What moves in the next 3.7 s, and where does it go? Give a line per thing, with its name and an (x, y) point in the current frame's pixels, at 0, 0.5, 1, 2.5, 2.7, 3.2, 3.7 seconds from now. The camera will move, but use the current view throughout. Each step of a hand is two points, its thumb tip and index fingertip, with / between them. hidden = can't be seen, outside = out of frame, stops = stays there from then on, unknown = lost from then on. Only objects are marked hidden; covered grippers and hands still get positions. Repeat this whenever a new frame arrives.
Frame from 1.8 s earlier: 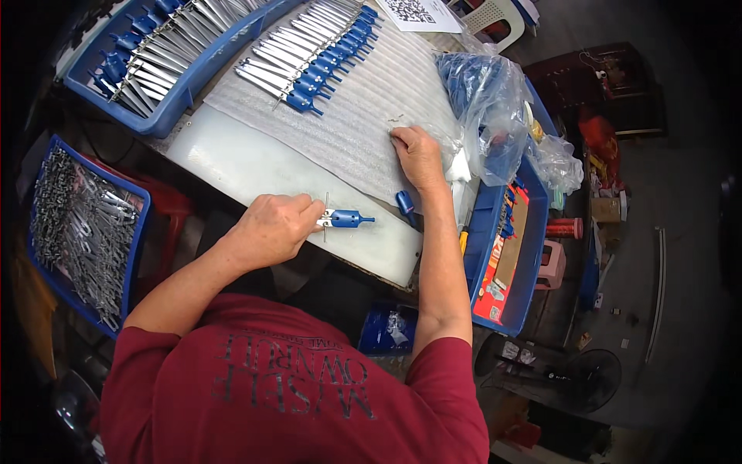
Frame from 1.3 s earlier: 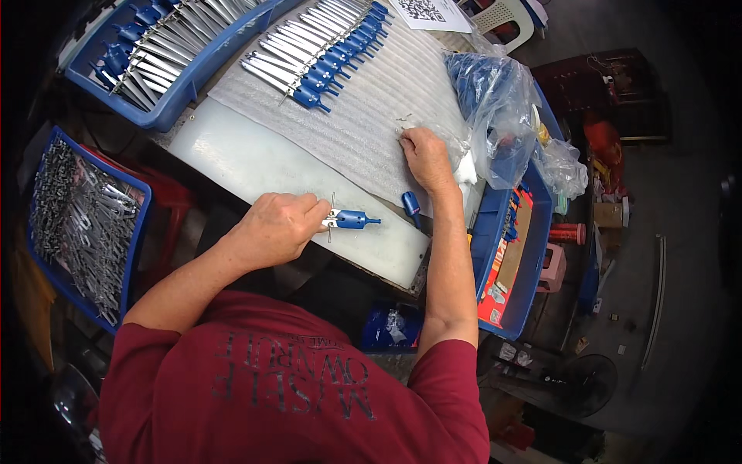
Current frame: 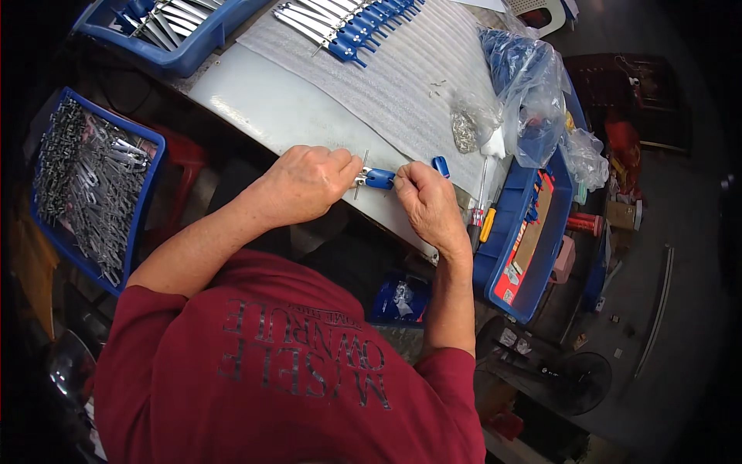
right hand: (397, 179)/(403, 181) (397, 180)/(403, 182) (396, 180)/(402, 182) (392, 179)/(399, 189) (391, 176)/(400, 187) (444, 115)/(442, 120) (433, 94)/(435, 96)

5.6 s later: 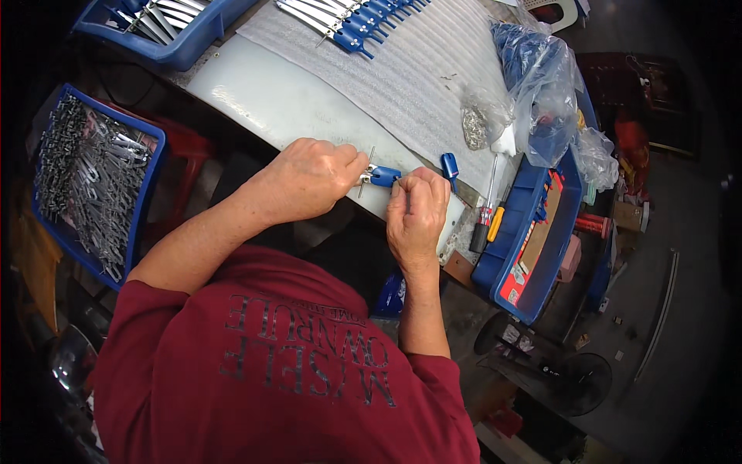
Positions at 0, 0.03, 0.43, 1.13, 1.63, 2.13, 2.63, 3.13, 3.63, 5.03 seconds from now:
silver metal drawing compass body: (365, 174) (365, 174) (365, 173) (367, 182) (368, 189) (367, 194) (370, 200) (369, 206) (366, 208) (358, 207)
blue plastic compass head cap: (386, 176) (386, 176) (387, 176) (388, 186) (388, 193) (384, 196) (387, 202) (385, 209) stops
left hand: (348, 177)/(344, 172) (348, 176)/(344, 172) (348, 177)/(344, 170) (349, 191)/(351, 177) (349, 195)/(352, 183) (347, 200)/(349, 186) (346, 203)/(352, 192) (348, 211)/(357, 193) (345, 211)/(348, 201) (343, 219)/(352, 198)
right hand: (400, 186)/(404, 185) (400, 186)/(404, 185) (393, 187)/(407, 188) (399, 186)/(396, 178) (400, 189)/(392, 179) (399, 193)/(387, 186) (401, 198)/(391, 191) (396, 203)/(387, 203) (396, 208)/(388, 206) (400, 212)/(385, 206)

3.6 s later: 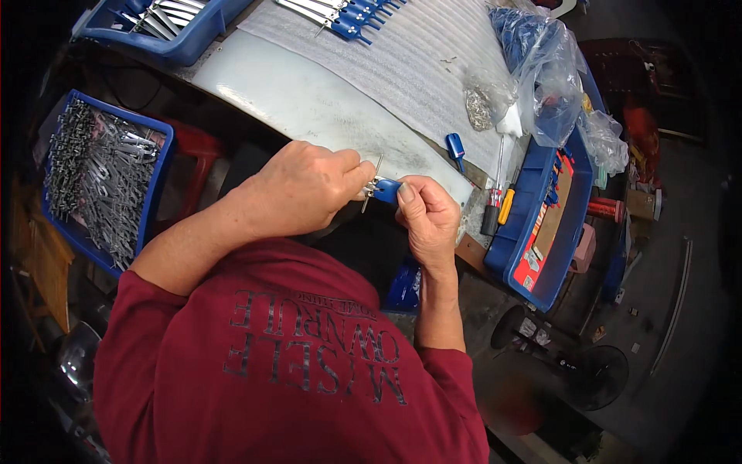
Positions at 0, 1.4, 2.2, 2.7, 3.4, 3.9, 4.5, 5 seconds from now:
silver metal drawing compass body: (370, 187) (361, 187) (357, 143) (368, 137) (358, 126) stops
blue plastic compass head cap: (388, 191) (385, 191) (390, 176) (408, 158) (419, 150) (415, 157) stops
left hand: (349, 191)/(351, 180) (348, 199)/(355, 177) (347, 165)/(355, 144) (351, 149)/(359, 130) (345, 138)/(346, 123) stops
right hand: (400, 186)/(393, 185) (405, 190)/(390, 187) (409, 179)/(399, 189) (425, 165)/(412, 174) (433, 156)/(436, 156) (432, 163)/(434, 166) stops

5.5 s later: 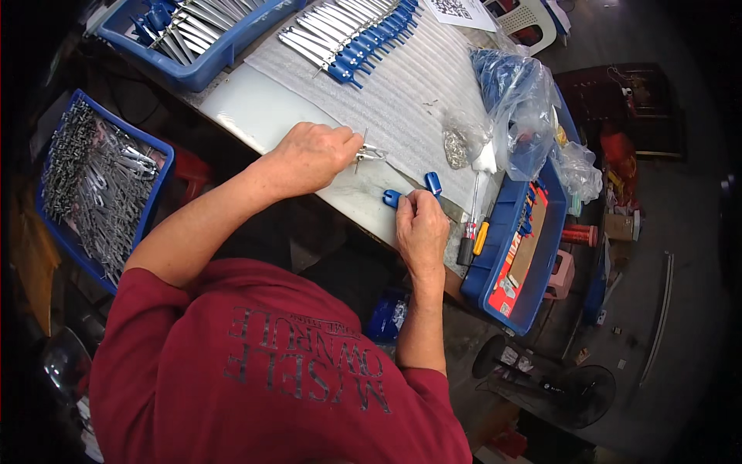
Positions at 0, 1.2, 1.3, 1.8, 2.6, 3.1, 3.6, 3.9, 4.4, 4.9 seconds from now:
silver metal drawing compass body: (361, 152) (380, 126) (379, 126) (370, 120) stops
blue plastic compass head cap: (393, 200) (398, 202) (400, 201) (413, 207) (397, 206) (399, 202) (399, 201) (402, 204) (401, 206) (398, 187)
left hand: (346, 158)/(345, 148) (371, 130)/(369, 122) (368, 133)/(370, 121) (397, 217)/(417, 194) (381, 219)/(401, 199) (386, 218)/(403, 202) (386, 221)/(400, 212) (392, 223)/(402, 213) (393, 222)/(404, 214) (390, 203)/(403, 192)
right hand: (404, 199)/(412, 200) (410, 199)/(414, 205) (410, 200)/(413, 207) (423, 204)/(414, 209) (403, 211)/(397, 214) (403, 210)/(399, 213) (402, 213)/(398, 218) (405, 217)/(401, 221) (400, 220)/(397, 221) (427, 208)/(421, 209)

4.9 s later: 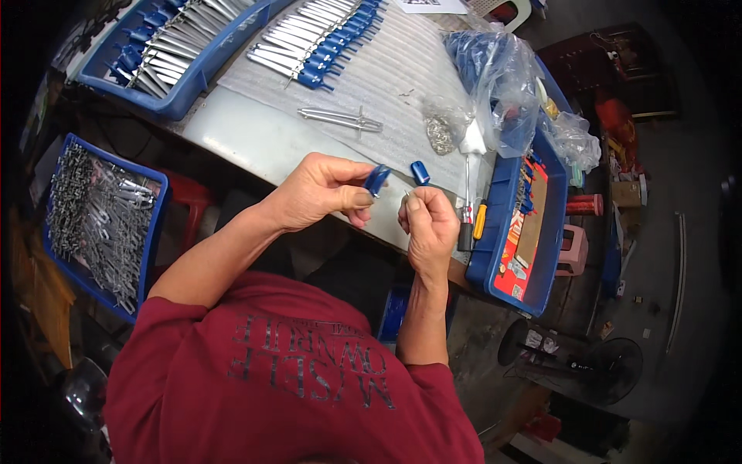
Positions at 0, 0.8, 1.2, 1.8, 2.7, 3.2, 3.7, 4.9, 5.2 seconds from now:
silver metal drawing compass body: (345, 119) (345, 119) (345, 119) (345, 119) (345, 119) (345, 119) (345, 119) (358, 125) (362, 151)
blue plastic compass head cap: (376, 180) (353, 173) (353, 172) (346, 156) (343, 164) (354, 178) (357, 189) (389, 196) (404, 198)
left hand: (369, 197)/(383, 185) (350, 188)/(359, 178) (349, 187)/(360, 169) (342, 168)/(353, 165) (344, 183)/(355, 163) (349, 195)/(364, 182) (354, 207)/(370, 187) (347, 130)/(349, 117) (348, 159)/(356, 138)
right hand: (411, 197)/(406, 199) (424, 115)/(426, 121) (362, 190)/(365, 189) (391, 178)/(387, 186) (387, 166)/(385, 164) (349, 202)/(366, 182) (353, 216)/(366, 190) (383, 212)/(395, 197) (396, 214)/(410, 197)

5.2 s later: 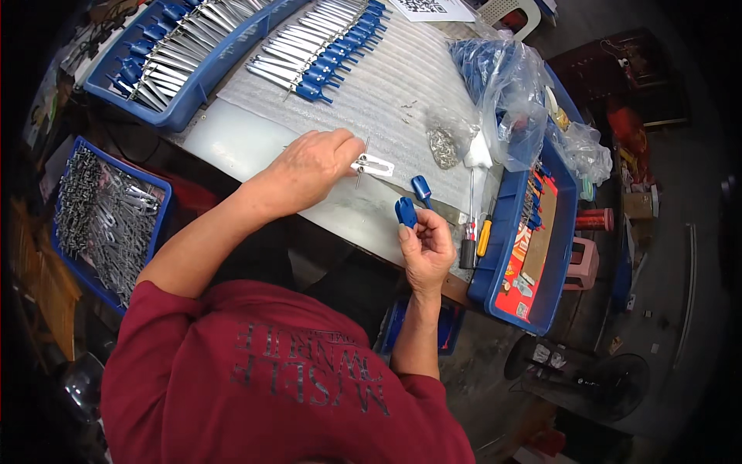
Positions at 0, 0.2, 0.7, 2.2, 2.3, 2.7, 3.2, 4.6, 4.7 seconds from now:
silver metal drawing compass body: (362, 164) (353, 179) (343, 197) (339, 234) (338, 234) (337, 235) (337, 239) (342, 244) (342, 244)
blue plastic compass head cap: (406, 212) (406, 214) (401, 218) (373, 240) (373, 240) (369, 244) (364, 245) stops
left hand: (347, 172)/(356, 151) (337, 187)/(347, 166) (329, 206)/(338, 186) (328, 239)/(332, 222) (328, 240)/(332, 223) (321, 244)/(330, 225) (320, 246)/(331, 226) (327, 249)/(335, 232) (329, 251)/(337, 235)
right hand: (396, 229)/(412, 212) (399, 229)/(415, 215) (396, 232)/(411, 217) (378, 253)/(385, 232) (377, 254)/(384, 233) (367, 261)/(379, 233) (367, 259)/(374, 236) (358, 262)/(369, 235) (360, 260)/(371, 234)

